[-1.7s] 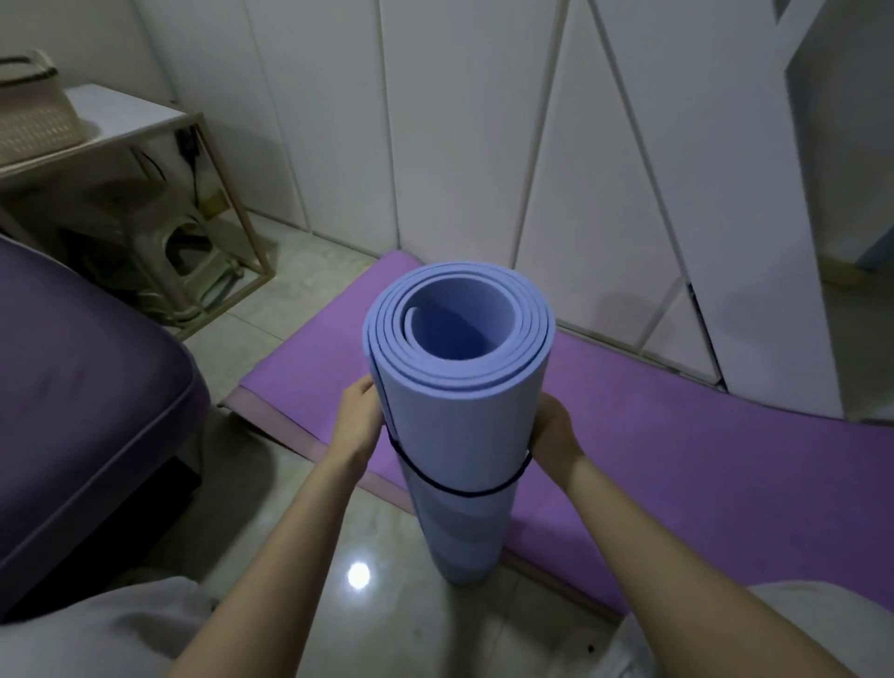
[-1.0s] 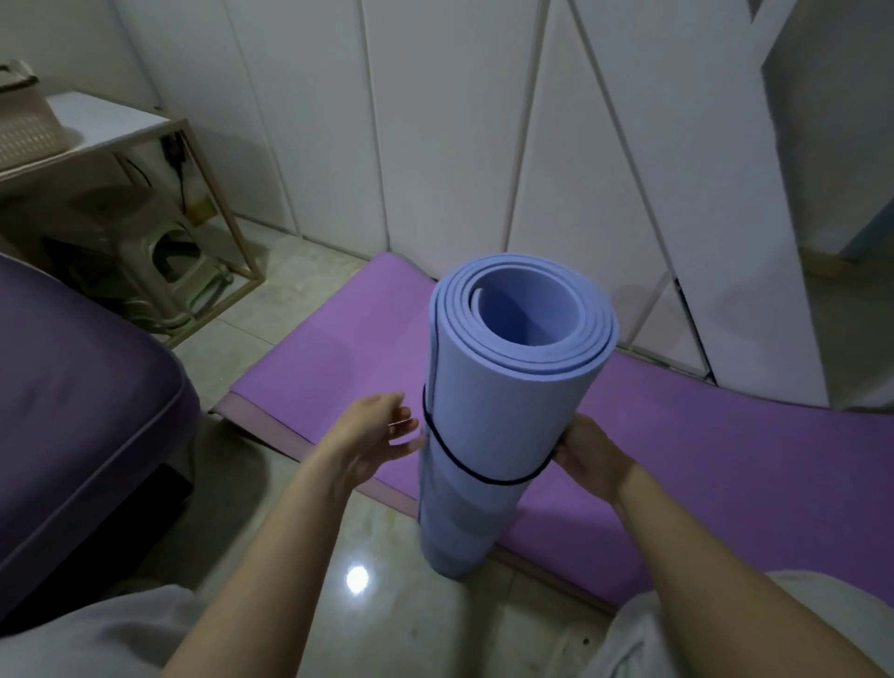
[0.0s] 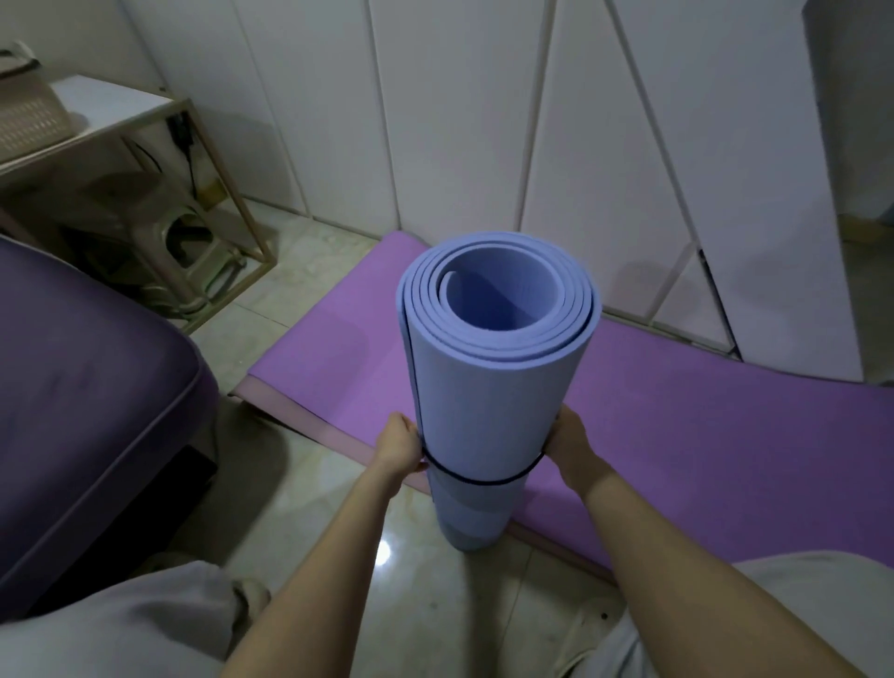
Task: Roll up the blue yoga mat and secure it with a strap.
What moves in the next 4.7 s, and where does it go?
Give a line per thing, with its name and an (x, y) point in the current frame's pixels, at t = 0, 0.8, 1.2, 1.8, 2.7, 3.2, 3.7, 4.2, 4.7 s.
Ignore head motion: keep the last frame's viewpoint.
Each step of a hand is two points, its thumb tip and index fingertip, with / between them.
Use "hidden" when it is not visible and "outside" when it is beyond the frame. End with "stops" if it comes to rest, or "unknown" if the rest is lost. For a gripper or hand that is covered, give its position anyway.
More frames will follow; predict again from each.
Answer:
rolled blue yoga mat: (487, 398) (499, 367) (495, 407) (486, 462) (179, 257) (161, 195) (145, 157) (135, 134) (141, 117)
black elastic strap: (483, 482) (496, 437) (484, 482) (484, 482) (249, 319) (227, 263) (230, 268) (224, 254) (225, 236)
left hand: (416, 424)/(418, 435) (432, 393)/(438, 386) (410, 322)/(444, 320) (381, 338)/(399, 313) (127, 383)/(127, 354) (137, 346)/(133, 327) (125, 372)/(135, 353) (88, 339)/(106, 321) (47, 308)/(84, 296)
right hand: (537, 421)/(533, 422) (554, 403)/(548, 380) (546, 368)/(571, 311) (486, 425)/(490, 359) (195, 246)/(183, 207) (138, 148)/(126, 114) (153, 155)/(149, 119) (144, 128)/(142, 97) (145, 103)/(153, 79)

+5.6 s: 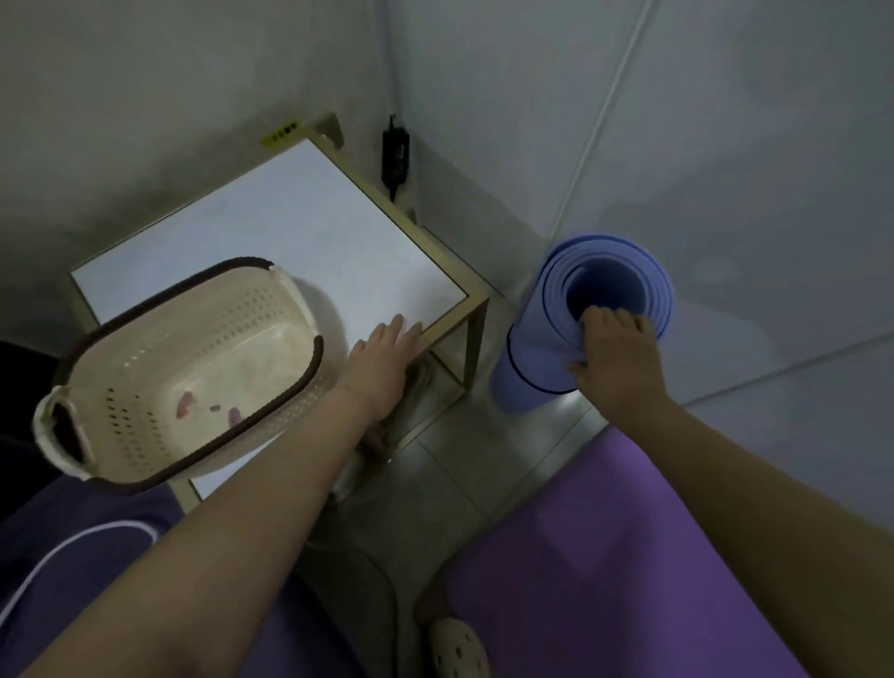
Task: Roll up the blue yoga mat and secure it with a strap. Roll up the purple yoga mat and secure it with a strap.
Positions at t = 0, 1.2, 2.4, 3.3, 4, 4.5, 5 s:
rolled blue yoga mat: (562, 328) (564, 311) (402, 131) (401, 125) (415, 134) stops
black elastic strap: (528, 382) (535, 357) (398, 165) (412, 171) stops
left hand: (396, 366)/(417, 313) (377, 371)/(417, 318) (348, 207)/(333, 175) (345, 210)/(336, 178) (413, 301)/(402, 271) (335, 468)/(344, 413) outside/(243, 638)
right hand: (579, 387)/(591, 348) (575, 318)/(584, 289) (407, 90)/(404, 69) (424, 81)/(403, 38) (462, 310)/(437, 277) (435, 394)/(401, 353) (342, 595)/(298, 569)

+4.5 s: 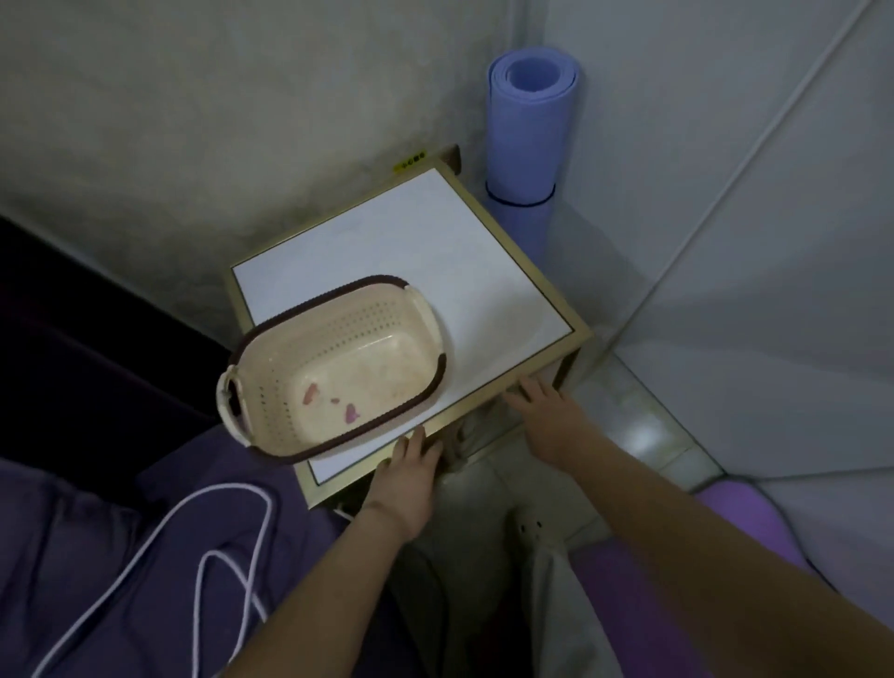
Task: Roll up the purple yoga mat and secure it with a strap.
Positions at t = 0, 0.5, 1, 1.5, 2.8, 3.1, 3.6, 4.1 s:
purple yoga mat: (650, 594) (650, 594) (650, 594) (650, 594) (650, 594) outside outside outside
left hand: (430, 480)/(442, 429) outside/(324, 618) outside/(320, 623) (385, 635)/(392, 581) (557, 643)/(534, 586) (561, 636)/(538, 594) outside/(603, 664) outside
right hand: (531, 426)/(501, 380) (419, 601)/(380, 565) (385, 635)/(342, 608) (470, 586)/(438, 550) (615, 608)/(599, 562) (614, 605)/(596, 561) (686, 660)/(645, 601) outside

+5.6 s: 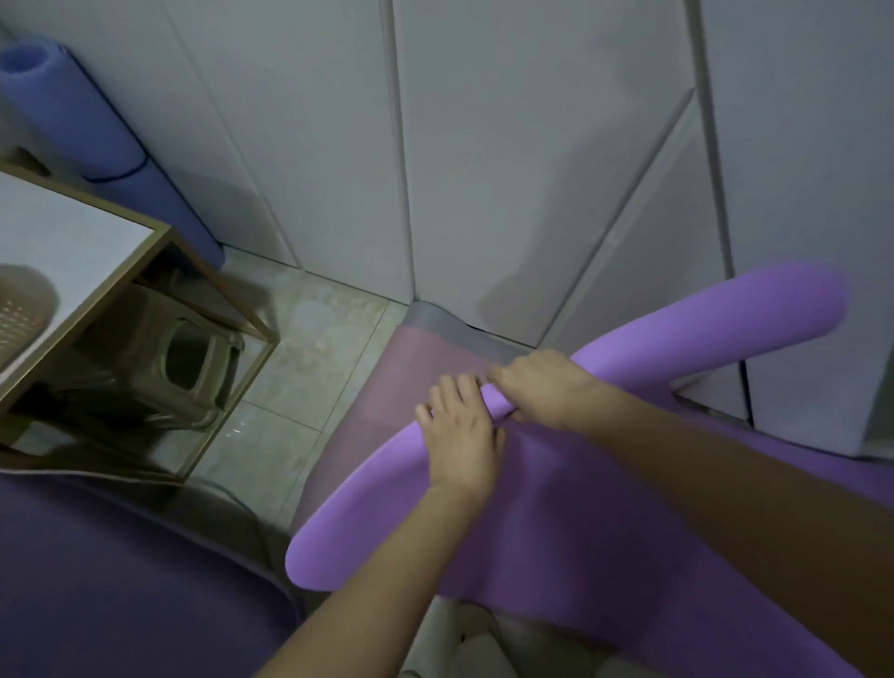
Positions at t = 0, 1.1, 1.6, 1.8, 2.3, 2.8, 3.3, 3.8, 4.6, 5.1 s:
purple yoga mat: (594, 503) (641, 607) (639, 619) (652, 603) (703, 592) (723, 594) (734, 612) (714, 599) (615, 570) (605, 559)
left hand: (499, 446)/(474, 404) (528, 603)/(512, 551) (552, 631)/(557, 596) (554, 606)/(551, 576) (571, 583)/(593, 545) (616, 619)/(614, 592) (587, 601)/(596, 584) (613, 626)/(616, 596) (530, 560)/(527, 526) (545, 565)/(545, 523)
right hand: (501, 401)/(496, 374) (574, 562)/(585, 541) (604, 598)/(587, 551) (637, 637)/(619, 556) (629, 544)/(625, 523) (711, 579)/(669, 541) (664, 582)/(636, 567) (669, 542)/(644, 537) (586, 551)/(570, 525) (576, 520)/(557, 488)

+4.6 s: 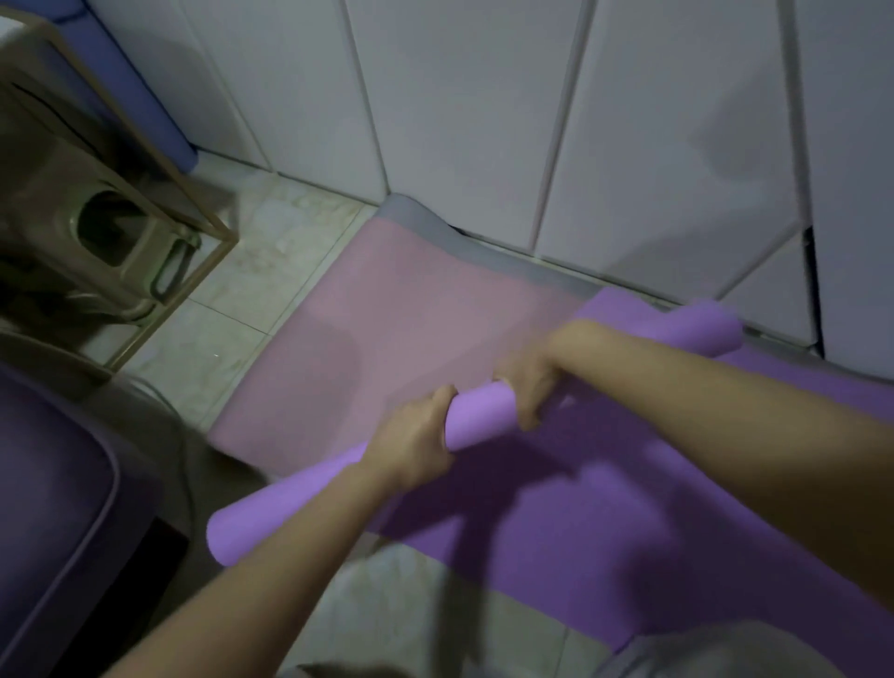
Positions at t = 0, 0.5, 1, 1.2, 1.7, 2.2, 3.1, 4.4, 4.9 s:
purple yoga mat: (573, 461) (558, 442) (568, 499) (575, 511) (622, 578) (637, 652) outside outside outside
left hand: (448, 442)/(451, 399) (463, 443)/(476, 395) (445, 502)/(456, 454) (467, 490)/(460, 444) (528, 572)/(521, 503) outside/(536, 596) (542, 668)/(527, 587) outside/(552, 614) outside/(561, 604)
right hand: (529, 429)/(516, 403) (519, 387)/(495, 343) (548, 480)/(540, 442) (549, 488)/(530, 434) (605, 540)/(583, 472) (625, 648)/(608, 560) (632, 677)/(589, 577) outside/(614, 613) outside/(617, 606)

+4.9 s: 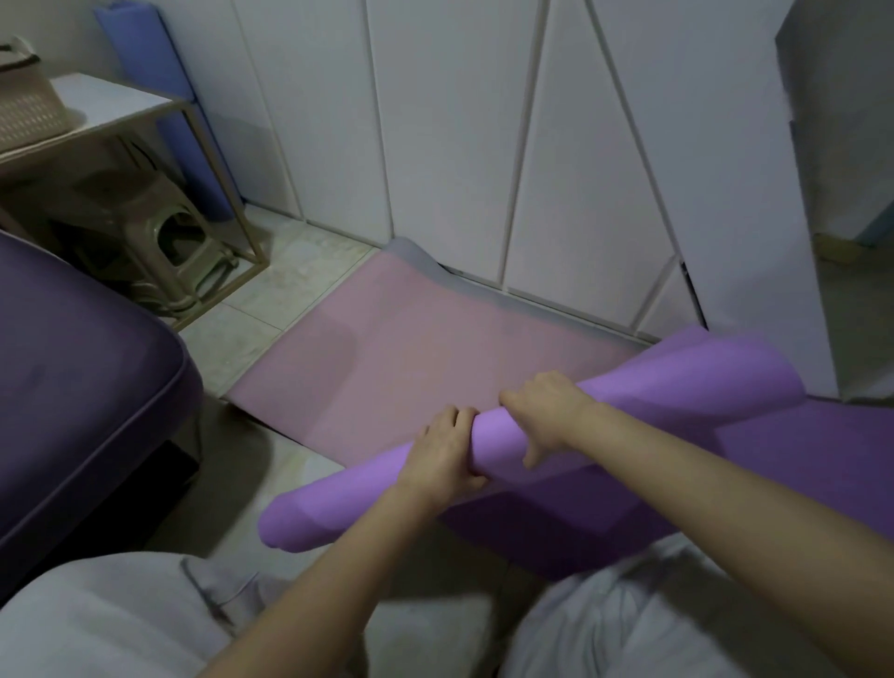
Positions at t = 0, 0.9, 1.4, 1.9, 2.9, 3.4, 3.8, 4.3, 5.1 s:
purple yoga mat: (538, 468) (561, 482) (574, 479) (584, 476) (602, 444) (641, 437) (646, 471) (658, 496) (682, 483)
left hand: (498, 469)/(480, 411) (503, 470)/(500, 422) (516, 511)/(496, 414) (511, 471)/(506, 417) (532, 504)/(507, 413) (519, 482)/(523, 429) (508, 526)/(501, 439) (510, 515)/(519, 453) (528, 533)/(524, 438)
right hand: (521, 452)/(511, 402) (541, 454)/(525, 402) (530, 481)/(534, 436) (541, 477)/(525, 420) (554, 462)/(544, 415) (570, 467)/(545, 410) (552, 500)/(546, 439) (563, 514)/(559, 454) (585, 498)/(574, 446)

